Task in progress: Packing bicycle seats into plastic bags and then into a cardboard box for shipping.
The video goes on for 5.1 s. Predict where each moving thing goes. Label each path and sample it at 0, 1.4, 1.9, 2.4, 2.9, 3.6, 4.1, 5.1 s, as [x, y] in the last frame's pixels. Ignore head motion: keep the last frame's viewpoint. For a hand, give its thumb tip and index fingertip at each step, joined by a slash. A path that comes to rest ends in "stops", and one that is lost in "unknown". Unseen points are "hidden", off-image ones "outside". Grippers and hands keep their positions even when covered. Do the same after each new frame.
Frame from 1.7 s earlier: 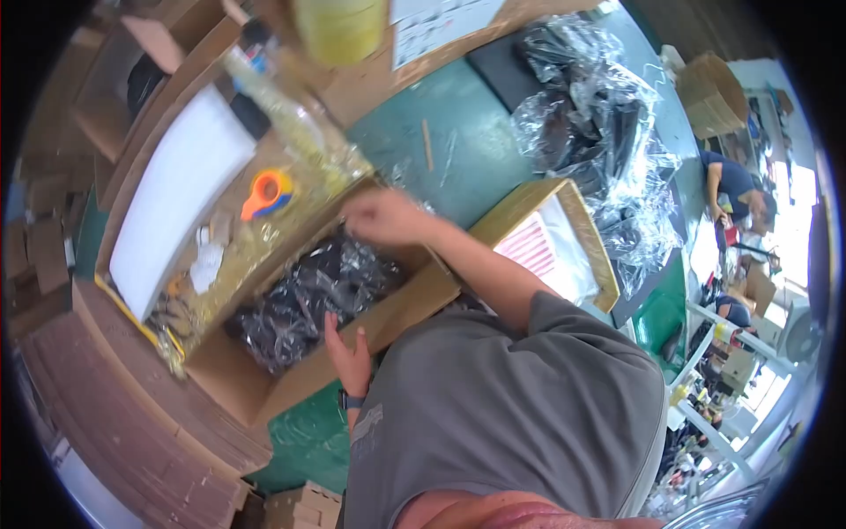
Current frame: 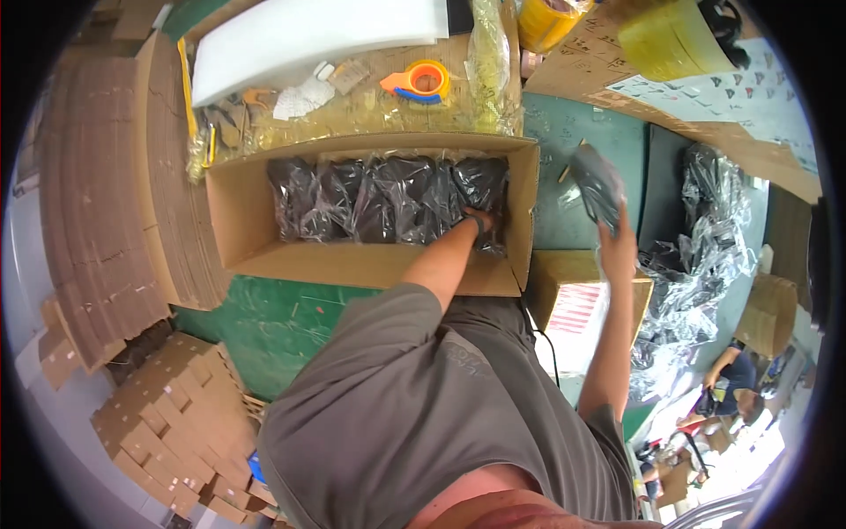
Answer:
black bicycle seat in plastic bag: [481, 193] [499, 220] hidden hidden hidden hidden hidden hidden
black bicycle seat in plastic bag: [596, 188] [591, 226] [591, 226] [591, 226] [591, 226] [591, 226] [591, 226] [550, 286]
black bicycle seat in plastic bag: hidden [652, 389] [648, 380] [695, 378] [527, 288] [301, 215] [302, 175] [299, 179]
black bicycle seat in plastic bag: hidden hidden hidden hidden [660, 341] [431, 206] [332, 183] [327, 180]
white foam sheet: [317, 37] [363, 119] [455, 201] stops
left hand: [473, 210]/[453, 205] [395, 193]/[406, 177] [517, 240]/[522, 225] [625, 364]/[636, 352] [480, 320]/[483, 305] [271, 202]/[279, 193] [288, 162]/[290, 145] [574, 358]/[588, 260]
right hand: [590, 206]/[611, 176] [614, 365]/[620, 365] [631, 362]/[638, 378] [649, 421]/[676, 409] [658, 347]/[651, 346] [440, 275]/[454, 248] [340, 240]/[346, 221] [680, 346]/[689, 371]

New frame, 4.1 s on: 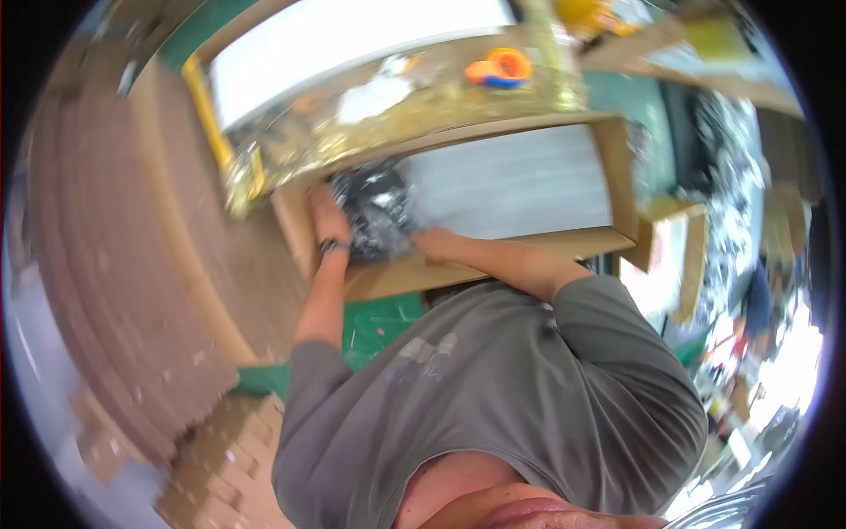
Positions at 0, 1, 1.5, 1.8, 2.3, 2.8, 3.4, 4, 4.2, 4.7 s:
black bicycle seat in plastic bag: [641, 152] [681, 206] [542, 189] [459, 214] [409, 210] [428, 201] stops
black bicycle seat in plastic bag: hidden [733, 235] [713, 251] [720, 227] [459, 186] [459, 194] stops
black bicycle seat in plastic bag: hidden hidden hidden hidden hidden hidden [723, 166] [569, 192] [467, 195] [492, 197]
black bicycle seat in plastic bag: hidden hidden hidden hidden hidden hidden hidden [702, 236] [696, 232] [568, 171]
left hand: [332, 205]/[326, 186] [703, 253]/[680, 182] [566, 235]/[556, 206] [438, 220]/[444, 203] [417, 190]/[415, 170] [508, 237]/[476, 204] [701, 198]/[718, 163] [580, 242]/[580, 230] [503, 249]/[487, 227] [499, 180]/[498, 165]
right hand: [422, 262]/[418, 241] [724, 227]/[738, 243] [713, 268]/[710, 261] [711, 260]/[702, 233] [481, 202]/[483, 187] [682, 177]/[686, 176] [729, 188]/[737, 195] [709, 213]/[715, 215] [703, 249]/[705, 237] [598, 206]/[595, 181]

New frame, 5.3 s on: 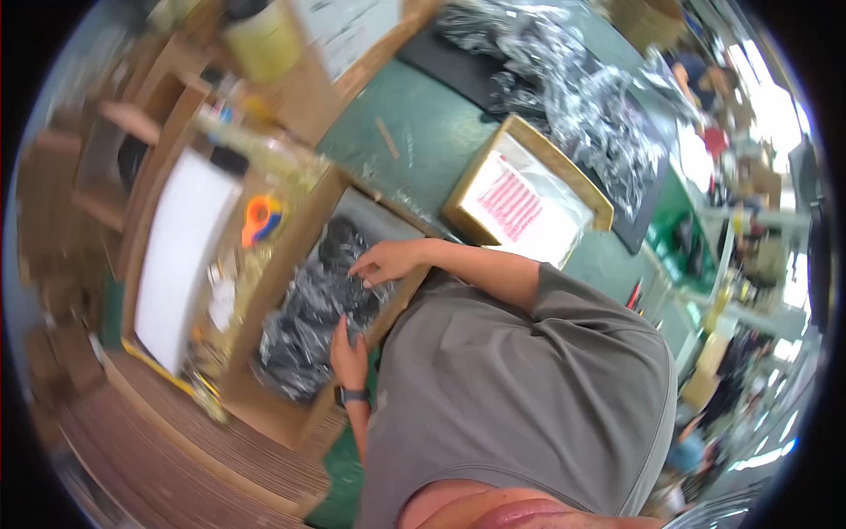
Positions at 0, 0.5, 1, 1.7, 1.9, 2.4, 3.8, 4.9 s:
black bicycle seat in plastic bag: [346, 264] hidden hidden [365, 262] [365, 262] [365, 262] [365, 262] hidden
black bicycle seat in plastic bag: hidden [559, 139] [562, 114] [319, 268] [373, 249] [371, 236] [363, 250] [363, 250]
black bicycle seat in plastic bag: hidden hidden hidden [593, 132] [602, 142] [468, 109] [436, 144] [447, 127]
long cardboard box: [324, 304] [324, 304] [324, 304] [324, 304] [324, 304] [324, 304] [324, 304] [315, 322]
left hand: [360, 335]/[343, 316] [441, 210]/[438, 185] [531, 152]/[530, 113] [335, 311]/[301, 300] [339, 252]/[343, 242] [395, 234]/[376, 219] [320, 288]/[292, 294] [329, 416]/[308, 386]
right hand: [376, 271]/[368, 264] [553, 156]/[558, 148] [608, 134]/[601, 100] [581, 134]/[569, 130] [585, 172]/[573, 160] [475, 148]/[472, 134] [405, 144]/[415, 113] [425, 298]/[410, 262]

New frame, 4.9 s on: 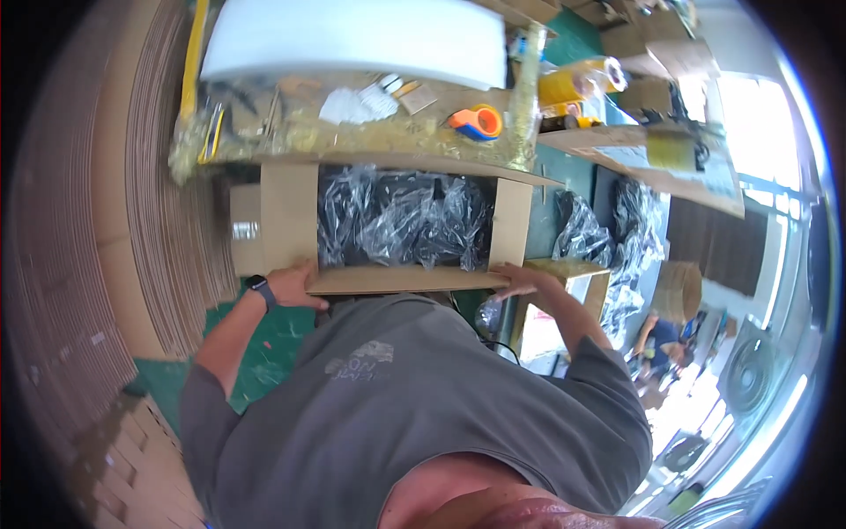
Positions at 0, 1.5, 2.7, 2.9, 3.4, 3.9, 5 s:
long cardboard box: [400, 225] [408, 240] [399, 225] [394, 230] [340, 278] [336, 237] [389, 264]
orange and blue tape dispenser: [477, 123] [476, 175] [406, 295] [392, 315] [356, 329] [268, 251] [514, 312]
left hand: [324, 309]/[311, 258] [387, 250]/[389, 191] [395, 221]/[395, 190] [374, 249]/[376, 234] [328, 321]/[335, 298] [225, 213]/[222, 207] [453, 277]/[438, 256]
right hand: [496, 300]/[492, 267] [473, 176]/[489, 160] [397, 276]/[406, 275] [387, 303]/[395, 297] [368, 354]/[362, 327] [274, 262]/[275, 243] [509, 324]/[508, 310]

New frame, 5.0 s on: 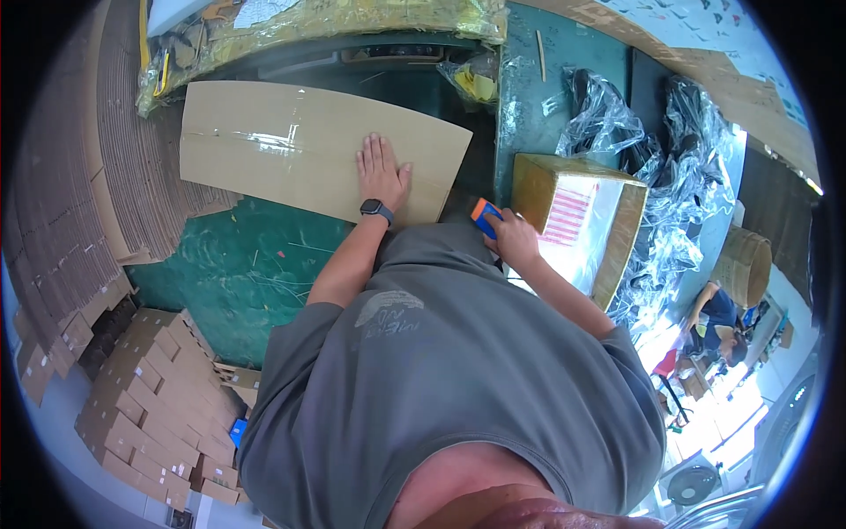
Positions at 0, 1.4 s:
long cardboard box: [324, 148] [294, 139]
orange and blue tape dispenser: [489, 220] outside
left hand: [407, 164]/[382, 137] outside
right hand: [482, 235]/[483, 216] [393, 268]/[407, 247]

